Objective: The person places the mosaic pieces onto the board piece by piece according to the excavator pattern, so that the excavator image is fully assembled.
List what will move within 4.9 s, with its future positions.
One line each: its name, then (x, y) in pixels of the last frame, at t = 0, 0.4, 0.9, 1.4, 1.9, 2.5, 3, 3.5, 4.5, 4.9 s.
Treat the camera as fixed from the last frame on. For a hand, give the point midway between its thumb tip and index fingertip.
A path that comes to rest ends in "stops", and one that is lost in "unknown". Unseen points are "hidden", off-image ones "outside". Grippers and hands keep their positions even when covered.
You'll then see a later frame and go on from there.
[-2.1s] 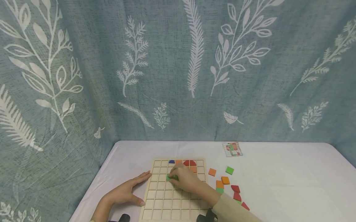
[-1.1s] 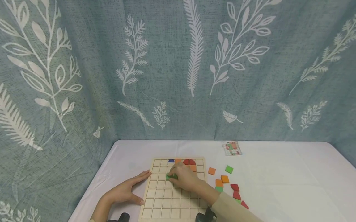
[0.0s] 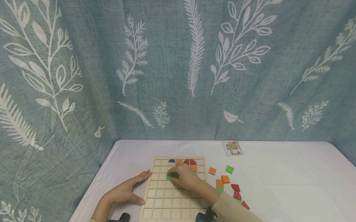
green square tile: (170, 176) (170, 177) (176, 184) stops
bright green square tile: (230, 169) (230, 169) (230, 169) (230, 169) (230, 169) (230, 168) (227, 168) (198, 174) (169, 185) (170, 185)
right hand: (162, 174) (162, 175) (169, 182) (169, 184) (202, 166) (219, 166) (215, 166) (187, 173) (160, 184) (161, 185)

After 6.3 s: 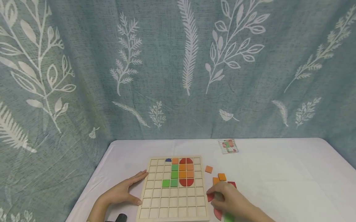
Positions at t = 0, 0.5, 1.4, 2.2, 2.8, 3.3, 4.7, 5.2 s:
red quarter-circle tile: (210, 197) (210, 197) (214, 199) (213, 195) (187, 177) (167, 168) stops
right hand: (202, 195) (200, 193) (202, 196) (202, 194) (179, 176) (159, 168) stops

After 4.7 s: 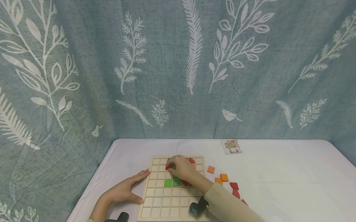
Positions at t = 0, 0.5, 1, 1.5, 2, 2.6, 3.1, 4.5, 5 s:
right hand: (161, 166) (160, 167) (159, 174) (158, 175) (159, 176) (160, 174) (160, 173) (215, 186) (216, 193)

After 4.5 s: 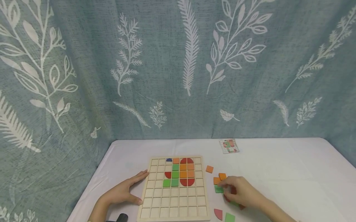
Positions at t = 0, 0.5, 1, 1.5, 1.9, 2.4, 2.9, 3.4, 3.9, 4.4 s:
red quarter-circle tile: (226, 199) (226, 197) (226, 198) (226, 200) (226, 199) (223, 193) (207, 181) (176, 173) (166, 167) (161, 169)
right hand: (213, 187) (214, 194) (212, 196) (217, 199) (216, 199) (212, 192) (197, 180) (168, 173) (157, 167) (152, 168)

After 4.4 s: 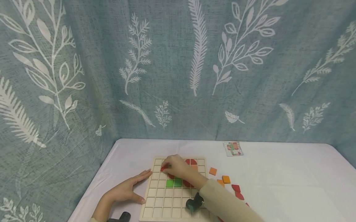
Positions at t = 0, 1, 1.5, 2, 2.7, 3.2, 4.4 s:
right hand: (155, 168) (158, 167) (178, 162) (206, 176) (212, 189) (211, 189) (209, 184)

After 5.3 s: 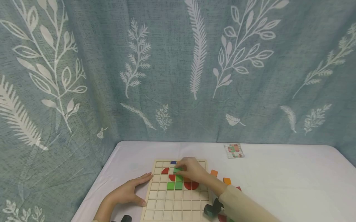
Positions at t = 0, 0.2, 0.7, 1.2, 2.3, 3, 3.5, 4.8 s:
orange square tile: (214, 173) (214, 173) (214, 173) (214, 173) (214, 174) (216, 173) (198, 178) (164, 178)
right hand: (169, 168) (164, 167) (164, 169) (163, 170) (204, 171) (206, 171) (189, 175) (156, 178)

